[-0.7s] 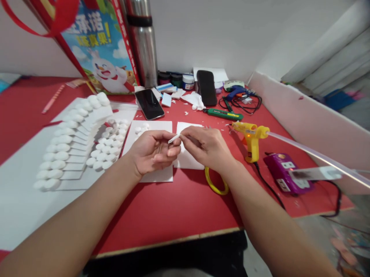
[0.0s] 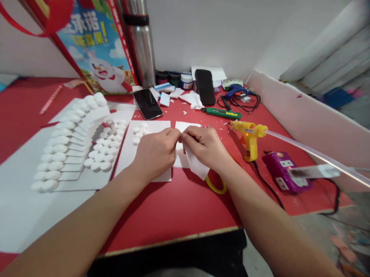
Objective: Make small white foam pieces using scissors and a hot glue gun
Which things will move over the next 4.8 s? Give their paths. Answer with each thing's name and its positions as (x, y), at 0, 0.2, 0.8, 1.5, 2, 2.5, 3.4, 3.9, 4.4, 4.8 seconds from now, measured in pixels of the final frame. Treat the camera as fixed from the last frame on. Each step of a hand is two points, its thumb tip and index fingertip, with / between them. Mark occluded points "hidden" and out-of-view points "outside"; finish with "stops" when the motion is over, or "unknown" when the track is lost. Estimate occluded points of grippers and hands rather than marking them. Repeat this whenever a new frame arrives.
white tissue strip on a thin stick: (197, 163) (197, 163) (194, 158) (195, 157) (195, 154) (194, 159) (194, 158) (192, 158) (191, 156) (191, 156)
left hand: (172, 141)/(175, 145) (173, 140)/(177, 146) (179, 132)/(183, 136) (179, 133)/(182, 138) (180, 131)/(180, 138) (179, 138)/(179, 139) (179, 133)/(183, 138) (180, 134)/(185, 136) (181, 131)/(190, 130) (182, 133)/(188, 130)
right hand: (181, 135)/(185, 146) (183, 134)/(184, 145) (183, 121)/(181, 135) (179, 133)/(187, 135) (180, 132)/(186, 134) (180, 134)/(185, 137) (178, 133)/(181, 135) (179, 132)/(182, 133) stops

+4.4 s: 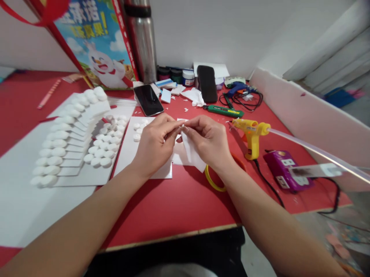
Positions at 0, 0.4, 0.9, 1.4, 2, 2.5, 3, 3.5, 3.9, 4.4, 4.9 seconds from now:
white tissue strip on a thin stick: (193, 153) (193, 153) (193, 149) (188, 132) (193, 147) (198, 150) (197, 153) (183, 129) (190, 146) (198, 149) (198, 153)
left hand: (183, 127)/(192, 127) (184, 129)/(190, 126) (183, 126)/(188, 126) (181, 127)/(185, 127) (177, 126)/(182, 128) (179, 125)/(183, 127) (179, 126)/(182, 127) (178, 125)/(177, 123) (176, 126)/(180, 126) stops
right hand: (181, 128)/(183, 128) (183, 127)/(182, 128) (190, 110)/(191, 122) (180, 131)/(186, 134) (181, 123)/(183, 129) (180, 127)/(183, 132) (177, 127)/(186, 134) (180, 131)/(183, 133) (180, 122)/(182, 128) (180, 130)/(184, 130) (176, 131)/(184, 133)

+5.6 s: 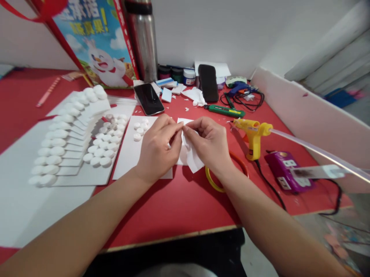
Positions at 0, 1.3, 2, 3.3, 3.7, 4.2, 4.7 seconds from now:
white tissue strip on a thin stick: (191, 153) (192, 138) (196, 145) (206, 146) (193, 142) (186, 129) (191, 148)
right hand: (182, 127)/(186, 129) (180, 126)/(187, 134) (183, 124)/(189, 133) (187, 125)/(185, 129) (182, 126)/(188, 130) (179, 124)/(184, 133) (184, 128)/(188, 138)

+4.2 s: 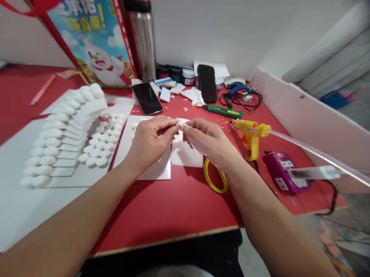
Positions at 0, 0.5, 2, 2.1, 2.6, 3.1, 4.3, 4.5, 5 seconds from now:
white tissue strip on a thin stick: (185, 129) (190, 148) (188, 143) (190, 142) (193, 141) (185, 128) (185, 129) (186, 134) (190, 141)
left hand: (180, 127)/(186, 126) (184, 127)/(188, 129) (184, 125)/(189, 127) (182, 124)/(189, 126) (187, 126)/(188, 130) (168, 115)/(171, 114) (181, 127)/(185, 130) (179, 126)/(184, 129) (186, 128)/(191, 127)
right hand: (178, 124)/(183, 133) (183, 128)/(186, 138) (188, 115)/(189, 132) (194, 108)/(185, 130) (180, 135)/(180, 127) (187, 126)/(195, 130) (177, 126)/(183, 132) (179, 127)/(186, 132) (184, 124)/(187, 131)

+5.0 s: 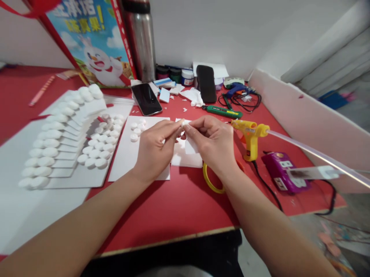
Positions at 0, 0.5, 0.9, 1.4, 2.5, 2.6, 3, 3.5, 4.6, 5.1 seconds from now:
white tissue strip on a thin stick: (188, 142) (186, 142) (184, 139) (186, 146) (180, 129) (185, 135) (193, 146) (182, 126) stops
left hand: (185, 129)/(190, 128) (182, 128)/(185, 136) (179, 126)/(183, 132) (179, 128)/(189, 130) (180, 127)/(182, 133) (179, 126)/(183, 130) (181, 128)/(188, 131) (179, 127)/(185, 129) (180, 128)/(189, 128) (181, 128)/(189, 129)
right hand: (183, 124)/(186, 131) (179, 128)/(184, 135) (179, 122)/(185, 132) (187, 121)/(177, 133) (180, 131)/(186, 133) (184, 121)/(187, 127) (187, 130)/(181, 132) (180, 126)/(189, 126) (179, 128)/(186, 131) (181, 129)/(187, 130)

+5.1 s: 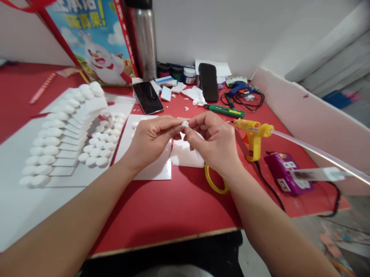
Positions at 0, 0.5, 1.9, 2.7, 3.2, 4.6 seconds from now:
white tissue strip on a thin stick: (185, 126) (187, 125) (185, 122) (186, 126) (195, 133) (186, 126)
left hand: (183, 127)/(192, 128) (182, 123)/(187, 125) (185, 123)/(190, 128) (187, 130)/(193, 128) (181, 126)/(188, 131) (181, 127)/(184, 136)
right hand: (183, 128)/(190, 130) (187, 128)/(188, 131) (184, 121)/(191, 128) (183, 126)/(188, 128) (189, 115)/(191, 123) (183, 126)/(186, 125)

